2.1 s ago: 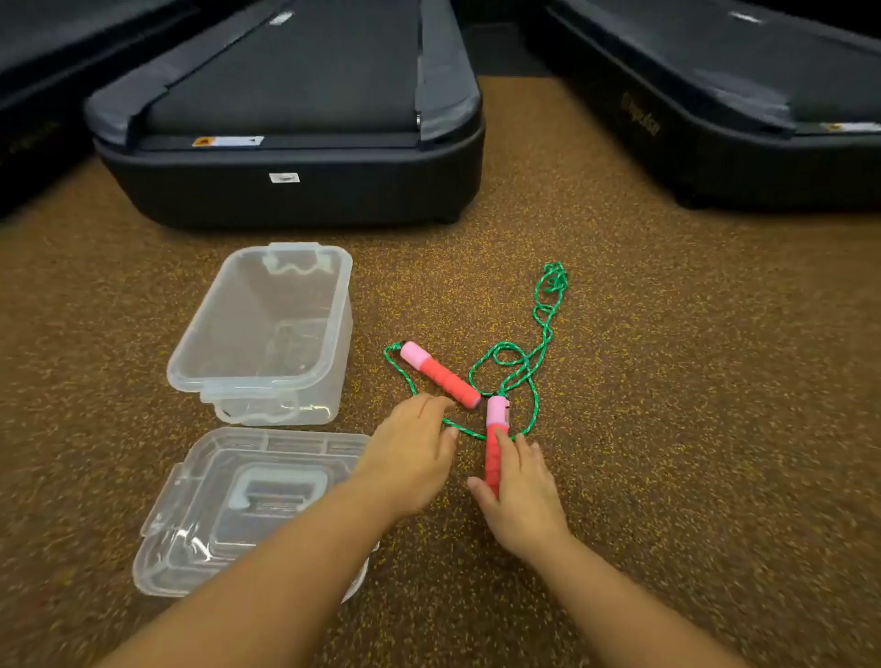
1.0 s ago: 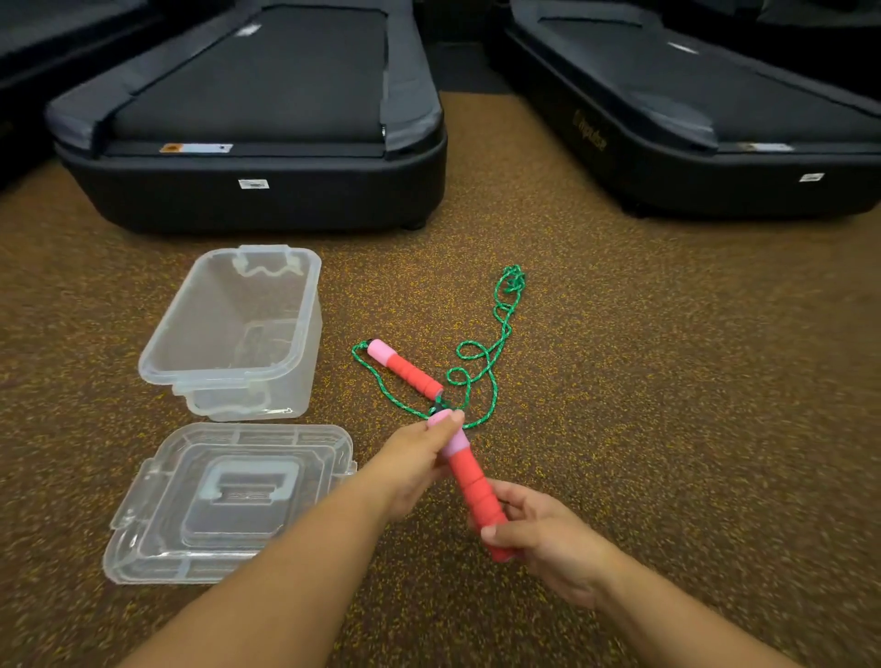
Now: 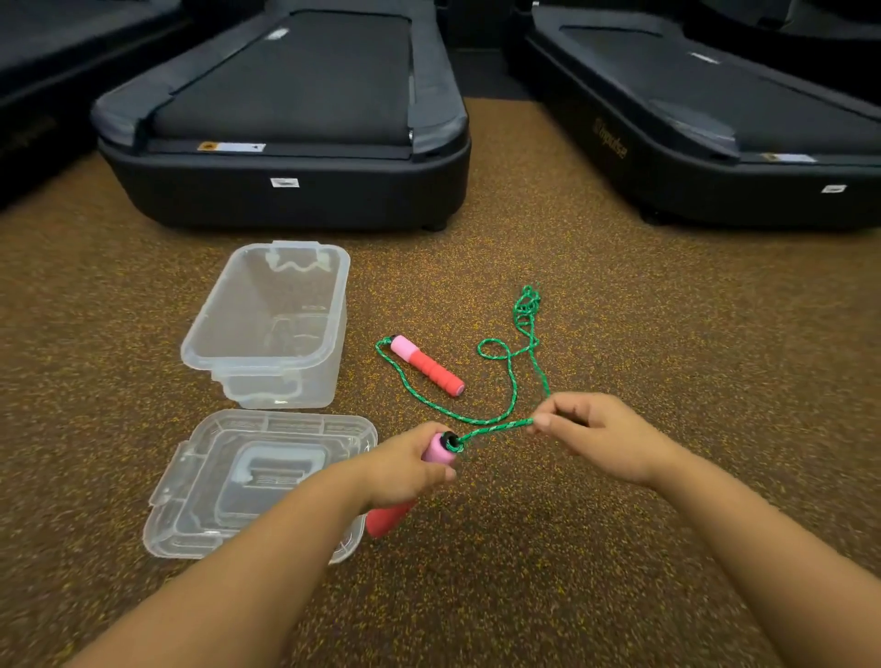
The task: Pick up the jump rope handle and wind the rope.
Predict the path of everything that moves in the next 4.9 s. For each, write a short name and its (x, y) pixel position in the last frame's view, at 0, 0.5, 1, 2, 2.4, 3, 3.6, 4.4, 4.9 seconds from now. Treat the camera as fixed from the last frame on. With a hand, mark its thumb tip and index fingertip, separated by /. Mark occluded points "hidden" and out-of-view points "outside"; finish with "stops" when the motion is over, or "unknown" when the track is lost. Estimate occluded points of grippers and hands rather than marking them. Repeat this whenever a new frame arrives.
green jump rope with red and pink handles: (465, 435) (455, 447) (453, 445) (432, 429) (443, 443) (439, 435) (413, 426) (427, 438) (409, 401)
left hand: (454, 475)/(459, 451) (401, 346)/(497, 427) (424, 329)/(523, 452) (364, 318)/(481, 366) (421, 328)/(515, 446) (459, 359)/(498, 381) (399, 320)/(458, 346) (462, 364)/(487, 406) (389, 306)/(437, 307)
right hand: (532, 422)/(537, 440) (460, 443)/(451, 432) (473, 377)/(468, 374) (453, 469)/(477, 487) (480, 359)/(489, 381) (491, 396)/(489, 429) (443, 457)/(446, 477) (479, 360)/(476, 395) (446, 437)/(447, 463)

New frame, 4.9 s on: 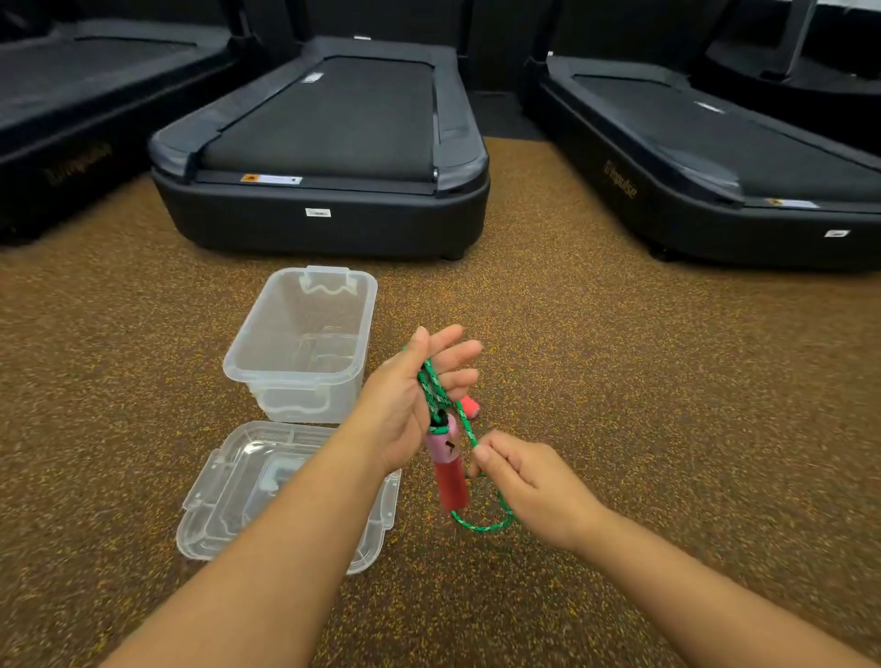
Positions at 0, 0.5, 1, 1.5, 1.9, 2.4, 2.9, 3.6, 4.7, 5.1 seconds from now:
green jump rope with red and pink handles: (440, 416) (457, 437) (444, 451) (455, 446) (422, 433) (434, 446) (447, 437) (429, 411) (444, 431) (442, 430)
left hand: (427, 329)/(468, 332) (441, 343)/(492, 389) (497, 394)/(502, 424) (475, 366)/(473, 394) (468, 367)/(468, 395) (481, 379)/(482, 407) (472, 354)/(504, 404) (428, 334)/(458, 344) (478, 391)/(475, 412) (479, 399)/(469, 420)
right hand: (473, 450)/(473, 475) (492, 408)/(493, 443) (510, 379)/(491, 396) (509, 441)/(497, 437) (568, 460)/(571, 461) (476, 425)/(456, 422) (496, 386)/(492, 413) (454, 455)/(477, 451) (504, 395)/(513, 379) (488, 409)/(493, 388)

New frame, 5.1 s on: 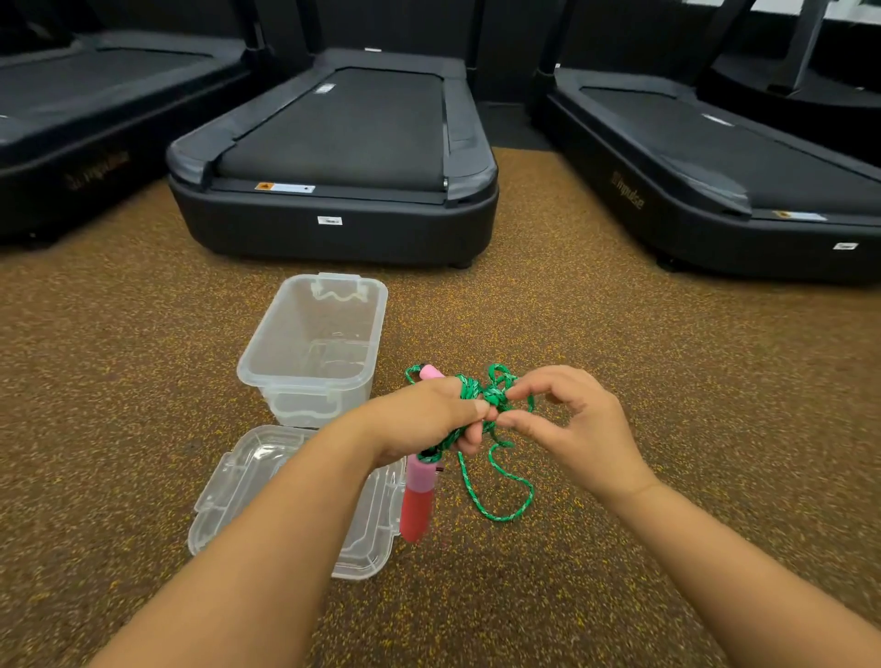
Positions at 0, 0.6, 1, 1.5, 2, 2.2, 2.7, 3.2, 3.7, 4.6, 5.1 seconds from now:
green jump rope with red and pink handles: (454, 437) (466, 418) (464, 442) (468, 429) (456, 415) (454, 440) (444, 430) (441, 429) (436, 437) (434, 408) (444, 437)
left hand: (491, 406)/(481, 427) (461, 423)/(461, 445) (472, 416)/(473, 438) (475, 423)/(469, 444) (458, 401)/(461, 421) (466, 397)/(469, 423) (462, 382)/(469, 405) (458, 381)/(461, 406) (481, 393)/(500, 427) (456, 350)/(470, 367) (470, 374)/(476, 397)
right hand: (500, 417)/(506, 396) (587, 350)/(577, 359) (555, 400)/(548, 377) (487, 437)/(483, 421) (581, 409)/(576, 406) (557, 405)/(547, 367) (471, 463)/(466, 433) (490, 426)/(486, 429) (498, 384)/(485, 386) (474, 408)/(472, 417) (500, 408)/(490, 379)

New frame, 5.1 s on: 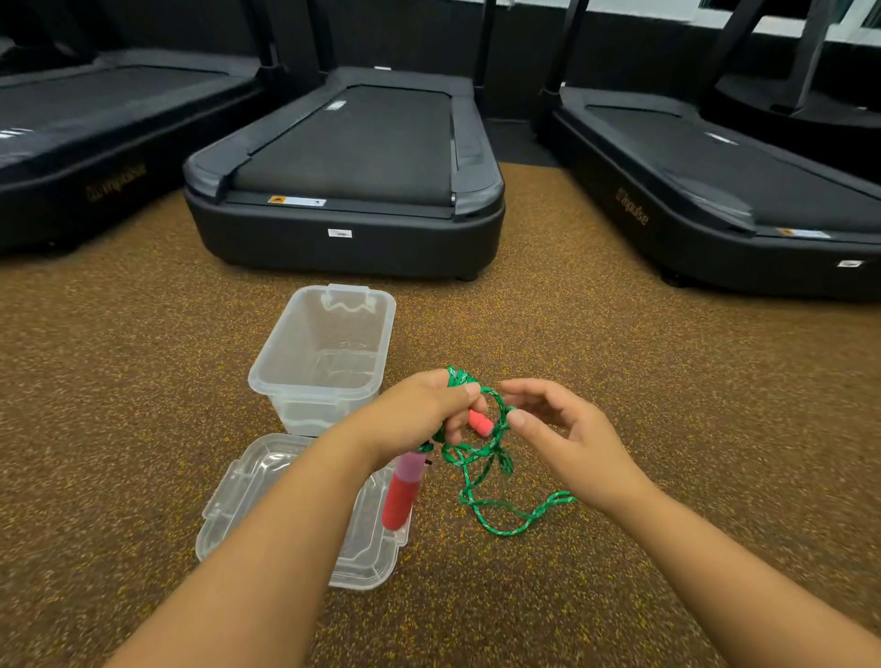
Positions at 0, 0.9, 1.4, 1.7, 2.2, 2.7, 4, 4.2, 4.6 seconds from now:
green jump rope with red and pink handles: (453, 448) (440, 418) (436, 429) (433, 429) (438, 414) (439, 400) (458, 426) (465, 440) (457, 423)
left hand: (479, 386)/(485, 409) (437, 367)/(445, 387) (455, 367)/(466, 390) (465, 374)/(473, 396) (451, 342)/(475, 349) (418, 330)/(457, 336) (470, 385)/(472, 403) (483, 400)/(478, 428) (486, 380)/(485, 412)
right hand: (508, 420)/(498, 391) (599, 414)/(590, 418) (551, 423)/(531, 387) (492, 411)/(471, 413) (491, 411)/(486, 440) (449, 443)/(471, 446) (501, 399)/(493, 410) (517, 375)/(517, 368) (509, 403)/(508, 360)

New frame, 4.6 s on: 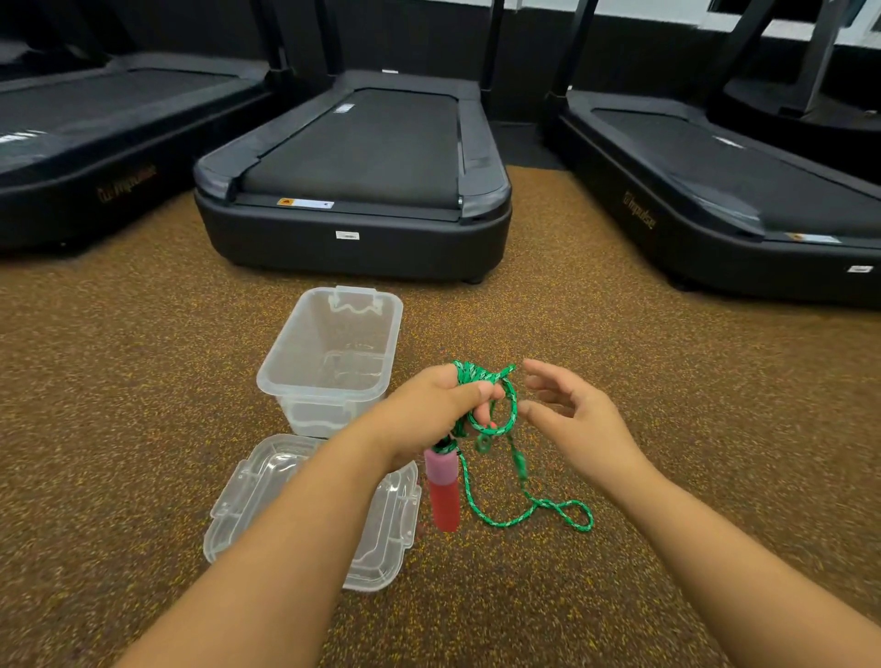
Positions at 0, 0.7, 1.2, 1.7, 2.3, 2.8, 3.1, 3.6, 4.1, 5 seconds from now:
green jump rope with red and pink handles: (465, 427) (460, 418) (439, 420) (440, 419) (436, 408) (448, 416) (459, 426) (466, 410) (476, 417) (453, 413)
left hand: (494, 384)/(494, 416) (486, 372)/(501, 386) (458, 364)/(471, 378) (468, 355)/(478, 372) (435, 354)/(448, 364) (472, 359)/(485, 370) (488, 368)/(504, 380) (461, 326)/(499, 337) (478, 337)/(485, 396) (475, 345)/(486, 370)
right hand: (517, 407)/(516, 364) (527, 377)/(521, 375) (590, 376)/(593, 379) (542, 388)/(501, 428) (527, 421)/(536, 423) (519, 433)/(521, 393) (510, 397)/(493, 393) (495, 427)/(497, 445) (502, 406)/(491, 425) (543, 397)/(521, 392)

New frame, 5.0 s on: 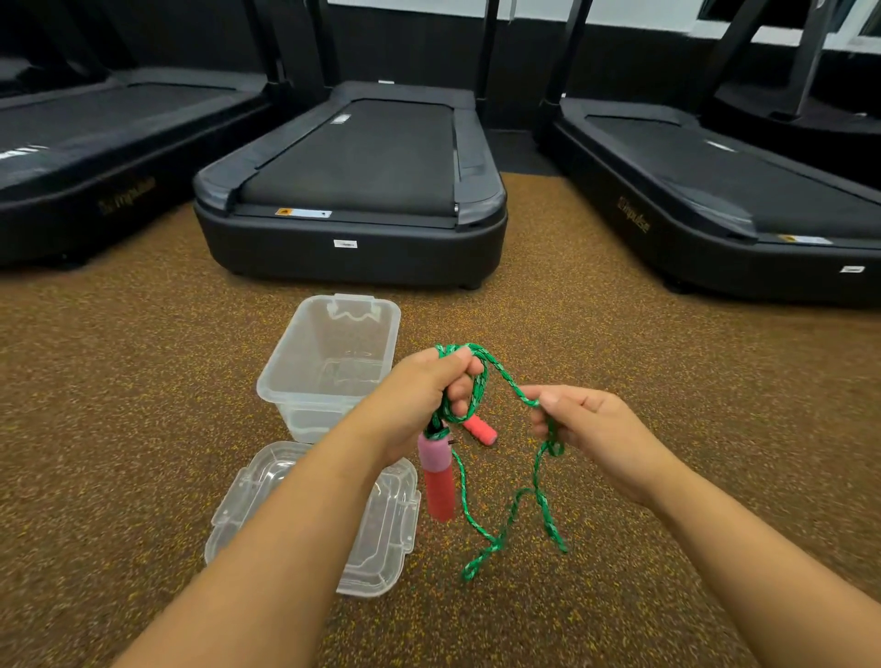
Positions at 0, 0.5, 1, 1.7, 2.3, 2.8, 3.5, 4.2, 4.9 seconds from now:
green jump rope with red and pink handles: (449, 416) (447, 419) (453, 430) (470, 409) (455, 435) (435, 397) (463, 403) (461, 440) (441, 390)
left hand: (469, 349)/(481, 373) (465, 353)/(477, 375) (486, 361)/(495, 384) (474, 334)/(506, 417) (484, 374)/(494, 399) (437, 321)/(455, 340) (467, 336)/(497, 369) (510, 380)/(515, 412) (435, 323)/(470, 339)
right hand: (537, 399)/(515, 395) (532, 412)/(547, 414) (525, 393)/(513, 417) (497, 371)/(489, 420) (553, 371)/(534, 364) (539, 399)/(522, 423) (481, 403)/(482, 422) (520, 357)/(525, 373) (468, 447)/(481, 459)

